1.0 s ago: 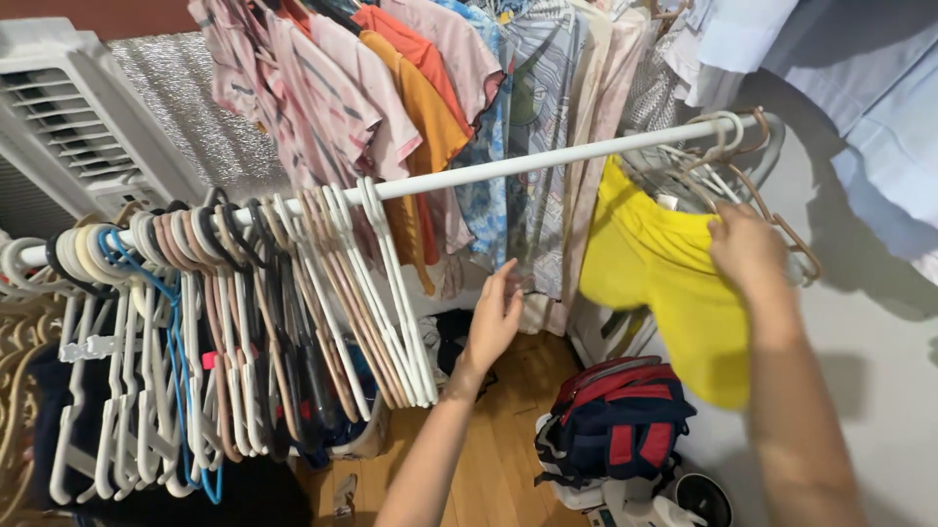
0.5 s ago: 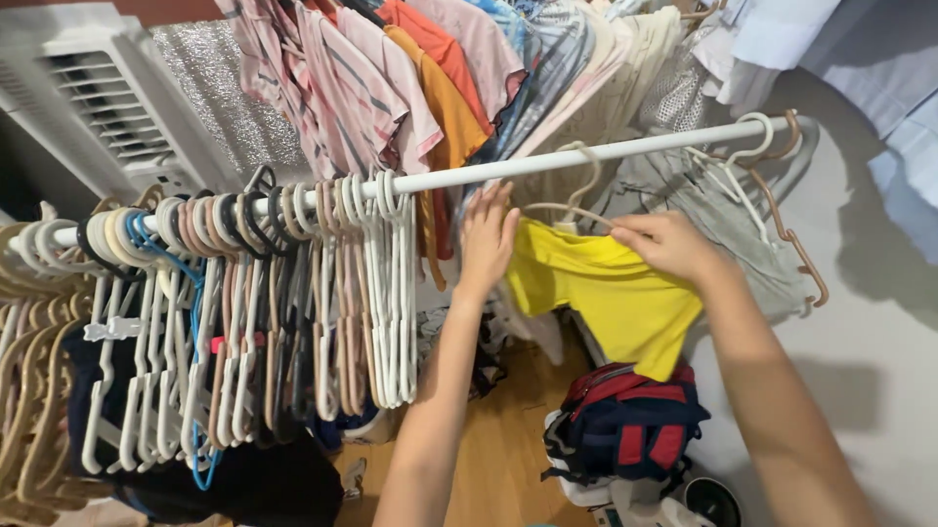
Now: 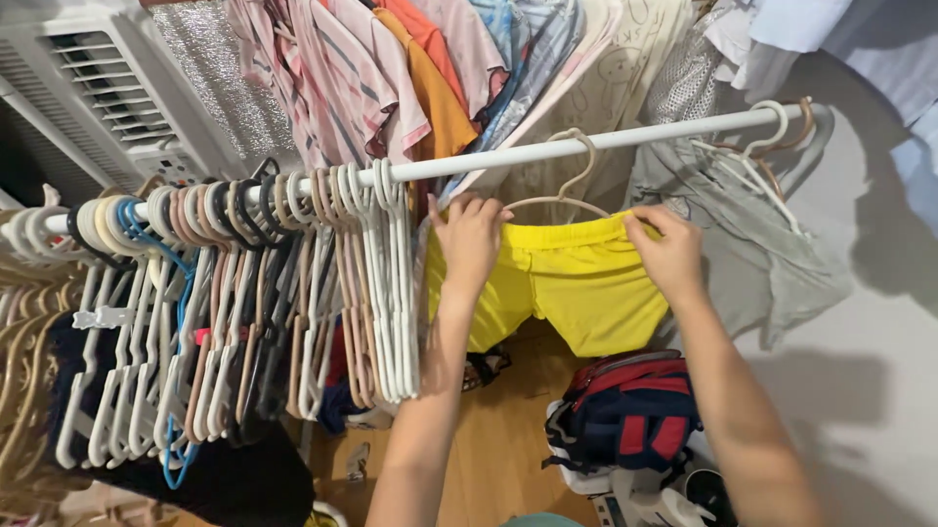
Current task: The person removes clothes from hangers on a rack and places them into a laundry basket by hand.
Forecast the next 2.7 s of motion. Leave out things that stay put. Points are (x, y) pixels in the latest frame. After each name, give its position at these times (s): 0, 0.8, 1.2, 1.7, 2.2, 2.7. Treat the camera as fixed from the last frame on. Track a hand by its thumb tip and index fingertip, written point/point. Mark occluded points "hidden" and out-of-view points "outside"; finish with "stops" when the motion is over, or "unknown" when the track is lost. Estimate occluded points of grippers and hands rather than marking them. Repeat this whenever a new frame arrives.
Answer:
yellow shorts: (554, 281) (528, 329) (517, 381) (505, 410) (402, 382) (400, 497)
beige plastic hanger: (563, 214) (570, 220) (583, 236) (513, 247) (513, 247) hidden
left hand: (508, 213)/(497, 214) (476, 236)/(470, 240) (486, 252)/(474, 238) (471, 407)/(465, 390) (376, 440)/(375, 433) (344, 487)/(360, 473)
right hand: (626, 225)/(629, 217) (585, 304)/(584, 299) (521, 325)/(521, 320) (512, 364)/(507, 355) (466, 388)/(458, 381) (403, 449)/(396, 437)

